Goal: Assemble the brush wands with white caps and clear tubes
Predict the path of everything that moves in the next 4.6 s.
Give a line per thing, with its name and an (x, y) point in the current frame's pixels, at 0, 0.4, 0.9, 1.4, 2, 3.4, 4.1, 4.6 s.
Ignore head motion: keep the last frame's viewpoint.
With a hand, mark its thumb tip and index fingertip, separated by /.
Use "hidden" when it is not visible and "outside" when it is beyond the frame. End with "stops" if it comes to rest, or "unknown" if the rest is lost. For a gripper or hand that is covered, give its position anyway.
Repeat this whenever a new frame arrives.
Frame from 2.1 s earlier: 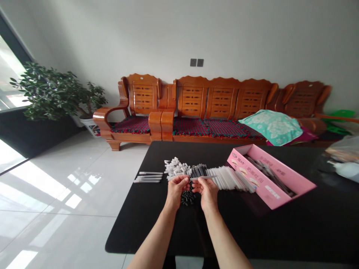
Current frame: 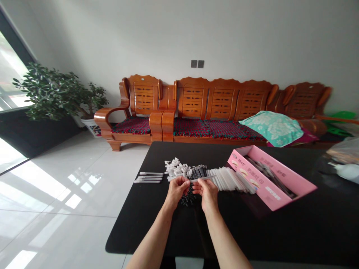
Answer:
clear plastic tube: (202, 179) (201, 180) (205, 183) (204, 188) (201, 188) (186, 187) (184, 185) (147, 182)
white cap: hidden hidden hidden (171, 181) hidden (175, 178) (177, 178) hidden
left hand: (192, 181)/(189, 184) (192, 182)/(188, 187) (186, 186)/(185, 182) (172, 185)/(173, 184) unknown
right hand: (198, 178)/(199, 181) (198, 178)/(198, 181) (201, 183)/(202, 185) (201, 186)/(200, 190) (198, 186)/(197, 189) (187, 188)/(186, 195) (185, 186)/(184, 193) (200, 188)/(198, 193)

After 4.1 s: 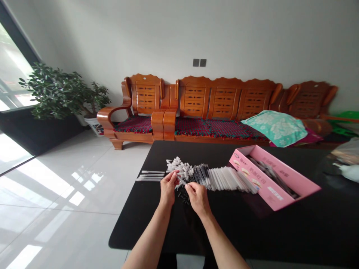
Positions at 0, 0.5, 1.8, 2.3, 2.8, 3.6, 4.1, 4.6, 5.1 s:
clear plastic tube: (186, 184) (149, 180) stops
clear plastic tube: hidden hidden hidden hidden (214, 188) (214, 187) (210, 179) stops
thin black-tipped wand: hidden hidden hidden hidden hidden (202, 177) (195, 185) stops
left hand: (178, 173)/(179, 171) (137, 176)/(137, 176) (157, 179)/(158, 174) (157, 179)/(159, 176) (200, 176)/(201, 176) (199, 177)/(200, 179) (190, 191)/(191, 192) stops
right hand: (186, 184)/(185, 192) (202, 187)/(200, 192) (217, 181)/(217, 182) unknown

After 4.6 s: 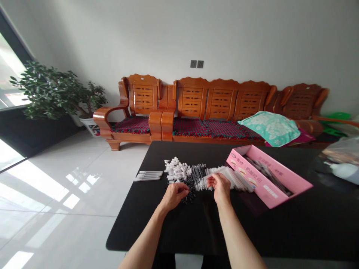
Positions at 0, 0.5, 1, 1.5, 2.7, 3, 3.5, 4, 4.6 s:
clear plastic tube: (210, 177) (208, 179) (202, 182) (206, 181) (200, 179) stops
left hand: (188, 192)/(189, 193) (189, 192)/(190, 193) (190, 189)/(193, 187) (175, 175)/(175, 173) (178, 177)/(178, 176) (182, 178)/(181, 178) (185, 179)/(184, 179) (186, 179)/(185, 179) (187, 181)/(186, 178)
right hand: (212, 174)/(213, 176) (211, 175)/(211, 179) (204, 179)/(204, 181) (206, 182)/(206, 183) (199, 179)/(198, 180) stops

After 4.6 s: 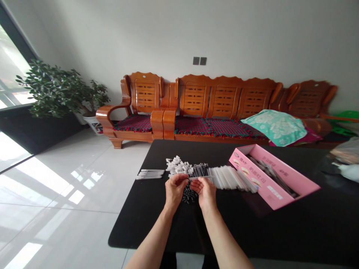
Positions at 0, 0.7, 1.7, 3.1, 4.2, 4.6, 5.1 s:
clear plastic tube: (201, 178) (201, 178) (200, 178) (204, 185) (185, 187) (184, 187) (181, 186)
left hand: (189, 180)/(187, 177) (190, 179)/(187, 184) (190, 180)/(187, 182) (175, 178)/(176, 175) (174, 174)/(175, 172) (175, 174)/(175, 172) (176, 172)/(176, 178)
right hand: (199, 178)/(198, 178) (198, 177)/(199, 179) (198, 177)/(199, 179) (202, 185)/(202, 186) (185, 188)/(182, 194) (186, 189)/(183, 195) (183, 189)/(181, 192)

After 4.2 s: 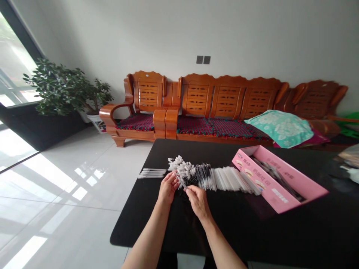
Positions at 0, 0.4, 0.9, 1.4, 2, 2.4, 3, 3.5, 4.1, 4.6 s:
clear plastic tube: (188, 188) (187, 188) (183, 186) (184, 186) (152, 180) stops
clear plastic tube: hidden hidden hidden hidden hidden hidden hidden (215, 179) (215, 179) (212, 186)
left hand: (176, 173)/(177, 171) (178, 174)/(177, 172) (178, 172)/(178, 178) (179, 173)/(179, 178) (139, 174)/(138, 175) (140, 177)/(138, 176) (153, 177)/(151, 173) (152, 177)/(153, 173) (175, 178)/(177, 174) (191, 180)/(193, 180)
right hand: (187, 188)/(184, 194) (188, 189)/(185, 195) (185, 189)/(183, 192) (186, 189)/(184, 194) (199, 187)/(198, 198) (199, 188)/(199, 199) (203, 188)/(200, 193) (213, 183)/(216, 185) (215, 184)/(215, 186) (208, 189)/(208, 192)

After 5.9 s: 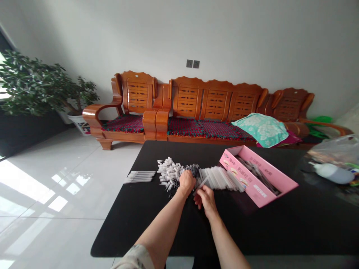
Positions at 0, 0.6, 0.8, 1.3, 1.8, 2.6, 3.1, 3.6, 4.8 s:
clear plastic tube: (201, 185) (201, 186) (201, 187) (206, 172) (204, 169) (193, 178) (201, 184) (199, 184) (193, 178)
thin black-tipped wand: hidden (196, 172) (195, 168) (184, 178) (185, 182) (184, 185) hidden hidden hidden
left hand: (192, 178)/(192, 177) (192, 177)/(193, 177) (191, 175)/(191, 176) (179, 187)/(179, 188) (178, 190)/(179, 191) (180, 187)/(184, 182) (169, 186)/(170, 186) (175, 184)/(175, 185) (182, 183)/(180, 185)
right hand: (197, 190)/(196, 192) (197, 191)/(196, 192) (197, 191)/(197, 192) (199, 175)/(201, 174) (196, 173)/(199, 171) (188, 180)/(189, 181) (196, 186)/(197, 186) (195, 186)/(196, 186) (186, 181)/(188, 180)

